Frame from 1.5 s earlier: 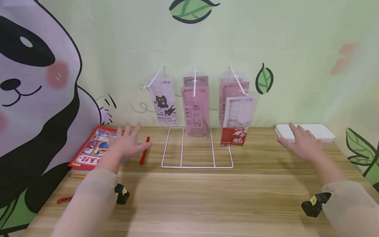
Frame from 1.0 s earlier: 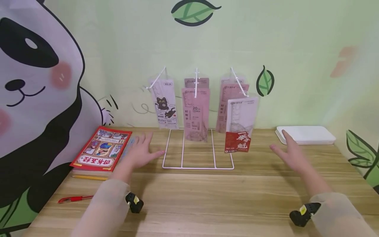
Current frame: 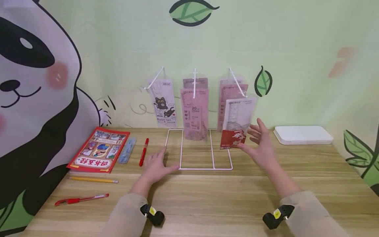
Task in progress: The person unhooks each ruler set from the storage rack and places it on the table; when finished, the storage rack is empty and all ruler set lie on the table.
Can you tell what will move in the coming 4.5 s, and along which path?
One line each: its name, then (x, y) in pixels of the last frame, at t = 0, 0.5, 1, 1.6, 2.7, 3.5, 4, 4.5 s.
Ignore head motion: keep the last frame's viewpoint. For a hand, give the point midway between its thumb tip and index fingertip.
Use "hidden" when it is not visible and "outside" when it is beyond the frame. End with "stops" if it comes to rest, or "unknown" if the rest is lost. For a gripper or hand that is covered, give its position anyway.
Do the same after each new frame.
red and white ruler set: (237, 123) (239, 126) (244, 130) (251, 134) (295, 154) (331, 175) (339, 181) (339, 181)
right hand: (241, 130) (235, 127) (239, 128) (246, 132) (286, 144) (318, 160) (327, 165) (323, 160)

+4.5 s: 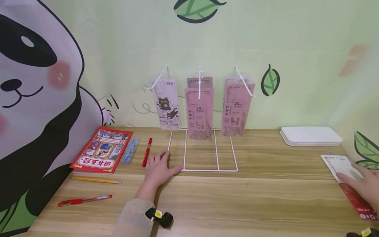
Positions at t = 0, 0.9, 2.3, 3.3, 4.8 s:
pink ruler set: (237, 109) (237, 109) (250, 122) (265, 132) (305, 163)
right hand: (332, 162) (241, 128) (245, 116) (257, 124) (291, 146)

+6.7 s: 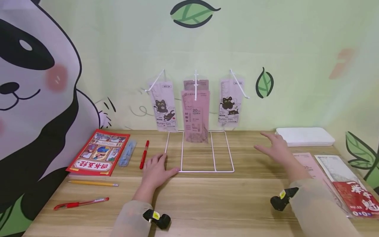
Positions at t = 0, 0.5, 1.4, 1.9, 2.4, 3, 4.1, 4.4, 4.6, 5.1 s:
white ruler set with black cats: (230, 104) (230, 104) (229, 103) (232, 109) (235, 114) (242, 121) (254, 133) (257, 134) (258, 134) (274, 134)
right hand: (251, 137) (234, 123) (225, 108) (229, 108) (231, 109) (237, 115) (248, 124) (251, 126) (254, 126) (267, 123)

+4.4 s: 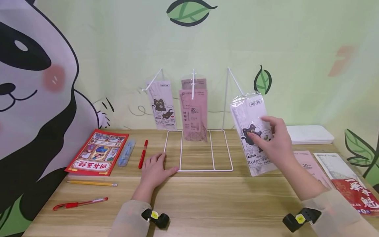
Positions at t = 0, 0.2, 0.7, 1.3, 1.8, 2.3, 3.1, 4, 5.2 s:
white ruler set with black cats: (255, 134) (256, 134) (272, 134) (274, 147) (272, 152) (271, 154) stops
pink ruler set: (194, 115) (194, 115) (194, 115) (194, 115) (194, 115) (194, 115) (194, 115) (194, 115) (204, 120)
right hand: (249, 125) (252, 126) (266, 123) (265, 132) (261, 138) (259, 142) (259, 143) (203, 130) (205, 120)

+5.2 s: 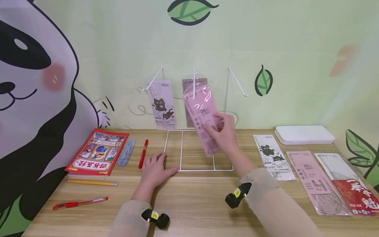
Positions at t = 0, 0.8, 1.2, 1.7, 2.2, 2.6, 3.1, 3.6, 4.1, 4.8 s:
pink ruler set: (204, 120) (208, 126) (210, 127) (214, 127) (228, 137) (243, 145) (243, 153) (244, 156) (244, 157) (243, 142)
right hand: (206, 120) (209, 123) (212, 126) (216, 126) (227, 129) (237, 135) (236, 143) (237, 147) (234, 141) (205, 123)

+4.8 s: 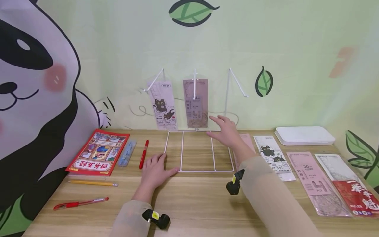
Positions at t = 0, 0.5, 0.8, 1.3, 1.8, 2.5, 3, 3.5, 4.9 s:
mauve ruler set: (196, 103) (196, 103) (196, 103) (195, 104) (197, 113) (202, 123) (206, 129) (208, 132) (243, 172)
right hand: (205, 123) (197, 112) (195, 110) (193, 108) (198, 107) (201, 111) (204, 118) (205, 122) (228, 158)

